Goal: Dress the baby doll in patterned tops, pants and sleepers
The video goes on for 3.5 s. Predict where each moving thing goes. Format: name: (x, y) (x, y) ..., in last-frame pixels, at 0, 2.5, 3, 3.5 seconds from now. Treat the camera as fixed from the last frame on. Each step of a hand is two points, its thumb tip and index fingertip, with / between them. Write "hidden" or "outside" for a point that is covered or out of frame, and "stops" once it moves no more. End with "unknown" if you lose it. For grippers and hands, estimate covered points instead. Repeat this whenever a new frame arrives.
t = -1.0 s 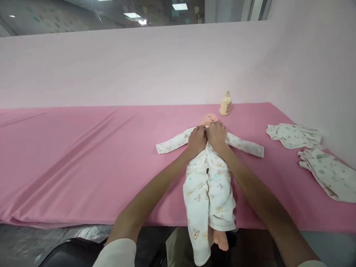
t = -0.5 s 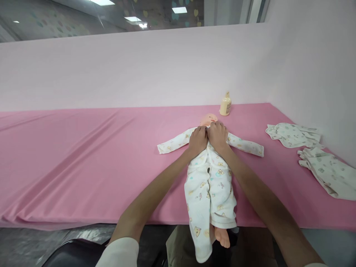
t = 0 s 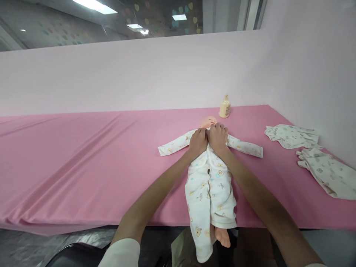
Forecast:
left hand: (205, 135)/(208, 133) outside unknown

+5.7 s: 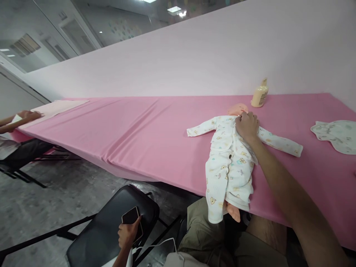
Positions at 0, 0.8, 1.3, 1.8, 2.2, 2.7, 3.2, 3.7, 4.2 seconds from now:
right hand: (240, 118)/(240, 118) (245, 119)/(241, 116) (244, 118)/(240, 116) (242, 114)/(239, 114) (242, 113)/(239, 115) (239, 114)/(236, 117) (231, 120)/(235, 120) (236, 126)/(236, 127) (241, 126)/(240, 128)

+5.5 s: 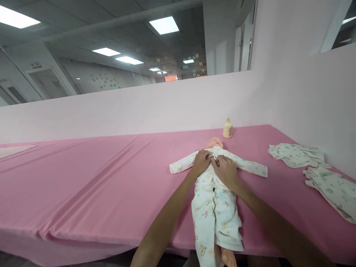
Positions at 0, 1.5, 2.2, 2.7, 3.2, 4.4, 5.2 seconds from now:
white patterned baby top: (213, 168) (216, 160) (216, 161) (216, 161) (234, 164) (189, 171) (193, 173)
baby doll: (214, 183) (214, 183) (214, 183) (214, 183) (214, 183) (215, 180) (221, 179)
left hand: (211, 156)/(211, 159) (212, 168)/(215, 169) (212, 165)/(215, 168) (212, 163)/(214, 166) (175, 158)/(176, 160) (182, 161)/(181, 164) (179, 165)/(180, 165)
right hand: (214, 159)/(216, 163) (220, 167)/(218, 169) (218, 165)/(216, 167) (219, 166)/(217, 169) (258, 154)/(255, 155) (198, 163)/(192, 153) (202, 156)/(197, 149)

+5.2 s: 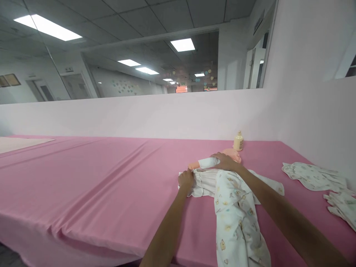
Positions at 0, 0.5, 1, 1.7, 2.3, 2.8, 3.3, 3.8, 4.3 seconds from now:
white patterned baby top: (204, 183) (198, 185) (254, 185) (258, 184) (262, 187) (260, 190) stops
baby doll: (234, 193) (230, 195) (223, 192) (222, 192) (222, 193) (223, 194) (224, 195) (225, 196) (227, 196)
left hand: (190, 173)/(190, 174) (187, 172)/(187, 171) (179, 160)/(179, 157) (242, 174)/(244, 169) (246, 177)/(248, 174) (257, 182)/(258, 180) (266, 184)/(258, 178) (266, 184)/(262, 178) (268, 184)/(262, 179)
right hand: (216, 166)/(210, 158) (229, 162)/(227, 158) (277, 178)/(279, 184) (292, 175)/(286, 177) (271, 172)/(275, 174) (264, 178)/(264, 176) (270, 179)/(271, 180) (275, 179)/(276, 178) (270, 178)/(271, 177)

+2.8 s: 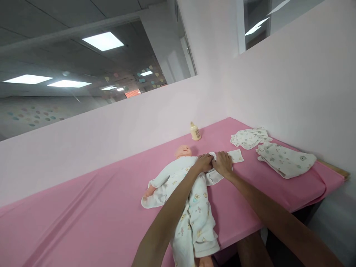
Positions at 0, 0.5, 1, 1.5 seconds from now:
right hand: (215, 160)/(217, 157) (220, 157)/(222, 158) stops

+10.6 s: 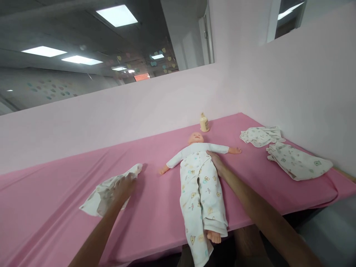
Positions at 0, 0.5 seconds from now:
left hand: (135, 177)/(135, 175) (183, 158)/(185, 159)

